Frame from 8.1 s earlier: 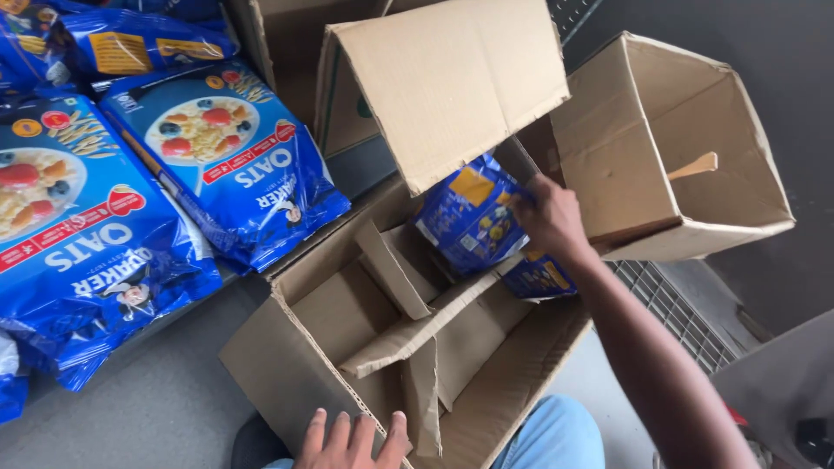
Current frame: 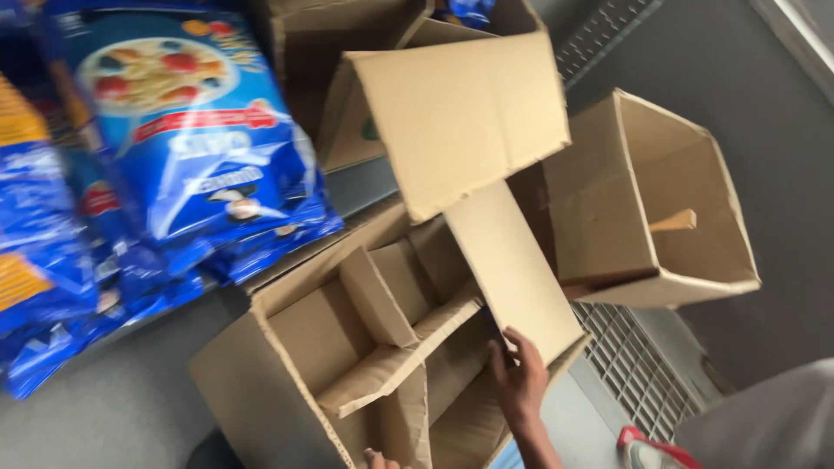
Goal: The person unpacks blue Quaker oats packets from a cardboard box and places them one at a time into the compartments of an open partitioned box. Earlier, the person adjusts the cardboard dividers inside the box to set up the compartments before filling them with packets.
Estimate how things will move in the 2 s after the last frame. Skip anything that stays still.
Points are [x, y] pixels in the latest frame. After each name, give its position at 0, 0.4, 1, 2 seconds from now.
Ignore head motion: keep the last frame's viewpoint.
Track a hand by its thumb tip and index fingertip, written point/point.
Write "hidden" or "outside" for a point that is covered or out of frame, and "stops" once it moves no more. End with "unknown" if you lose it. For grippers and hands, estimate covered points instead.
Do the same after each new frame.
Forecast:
open partitioned cardboard box: [397, 345] [413, 355] [414, 357] [381, 360]
right hand: [501, 344]/[515, 329] [614, 332]/[638, 316] [581, 357]/[581, 353] [450, 277]/[451, 272]

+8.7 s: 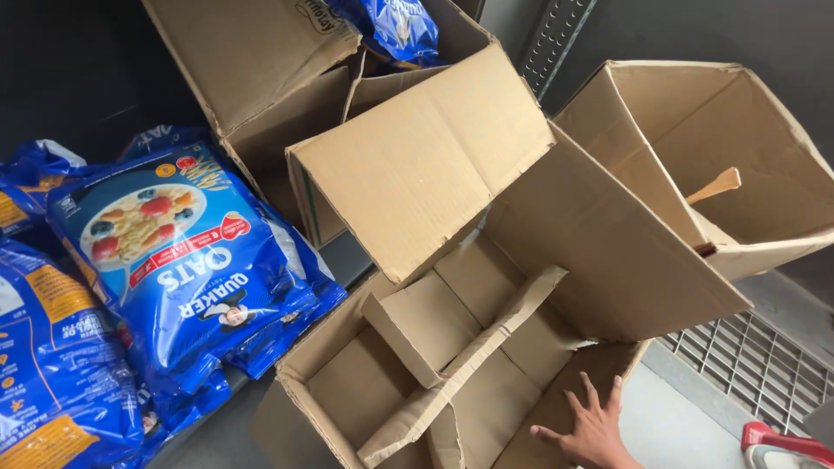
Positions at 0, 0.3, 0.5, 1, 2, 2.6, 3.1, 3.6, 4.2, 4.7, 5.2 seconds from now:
cardboard divider grid: [450, 378] [450, 378] [462, 368] [469, 378] [488, 398] [471, 416] [473, 404] [473, 369] [471, 356] [472, 366] [493, 369]
open partitioned cardboard box: [476, 352] [482, 349] [480, 349] [480, 354] [503, 343] [500, 336] stops
right hand: [535, 433]/[573, 392] [538, 435]/[570, 397] [537, 436]/[570, 399] [537, 441]/[567, 402] [557, 453]/[586, 421] outside/[467, 440] [469, 444]/[464, 433] [553, 350]/[565, 349] [550, 343]/[567, 335] [551, 360]/[571, 308] [518, 467]/[514, 426]

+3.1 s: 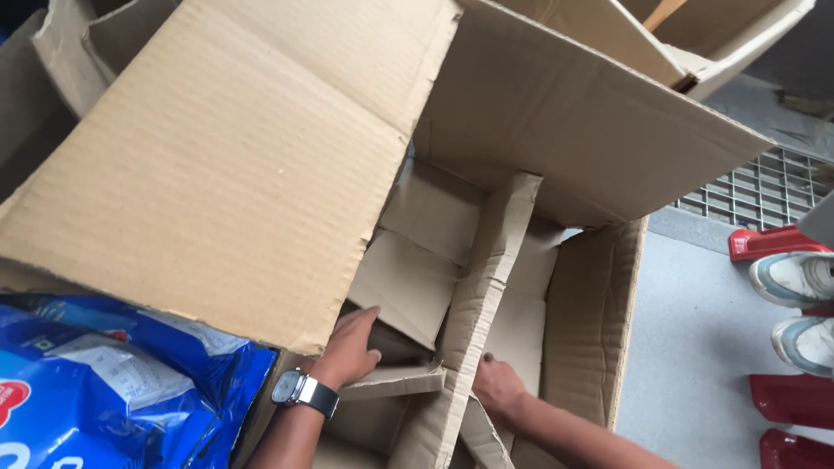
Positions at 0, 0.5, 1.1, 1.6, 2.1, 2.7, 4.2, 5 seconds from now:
cardboard divider grid: [469, 339] [455, 314] [448, 302] [453, 314] [477, 307] [467, 315] [456, 322] [438, 316]
left hand: [374, 357]/[374, 306] [414, 322]/[391, 274] [453, 367]/[424, 303] [385, 363]/[404, 316] [401, 355]/[412, 316] [464, 402]/[431, 367] [463, 375]/[444, 370] [434, 384]/[406, 393]
right hand: [479, 386]/[471, 374] [535, 267]/[548, 258] [528, 258]/[543, 239] [536, 283]/[541, 215] [539, 418]/[520, 370] [513, 372]/[522, 324] [462, 298]/[455, 294] [471, 253]/[463, 231]

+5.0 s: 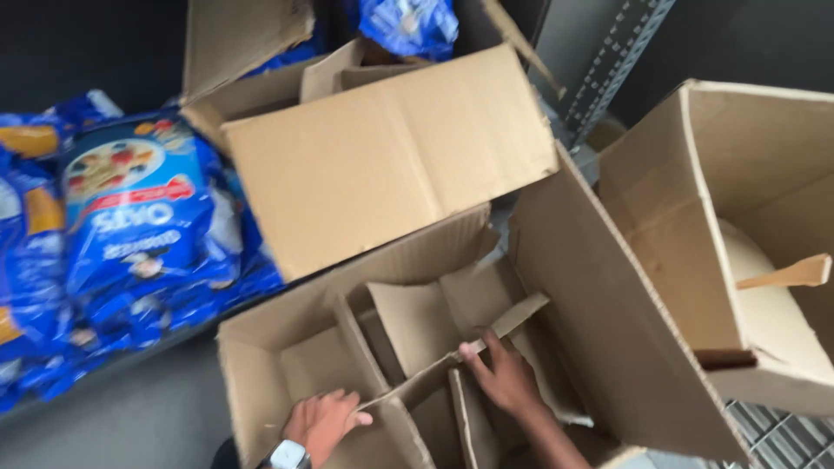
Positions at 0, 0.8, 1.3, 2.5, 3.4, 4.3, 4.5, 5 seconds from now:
cardboard divider grid: [417, 378] [422, 378] [429, 366] [423, 381] [433, 381] [433, 384] [433, 382] [417, 381]
left hand: [366, 415]/[345, 403] [368, 448]/[347, 415] [402, 366]/[392, 343] [415, 333]/[412, 319] [464, 347]/[454, 317] [458, 377]/[463, 352] [459, 385]/[457, 355] [460, 383]/[456, 308]
right hand: [461, 346]/[475, 328] [467, 330]/[484, 316] [469, 323]/[484, 312] [532, 326]/[521, 330] [493, 431]/[503, 396] [524, 361]/[514, 347] [528, 372]/[515, 342] [505, 396]/[510, 350]

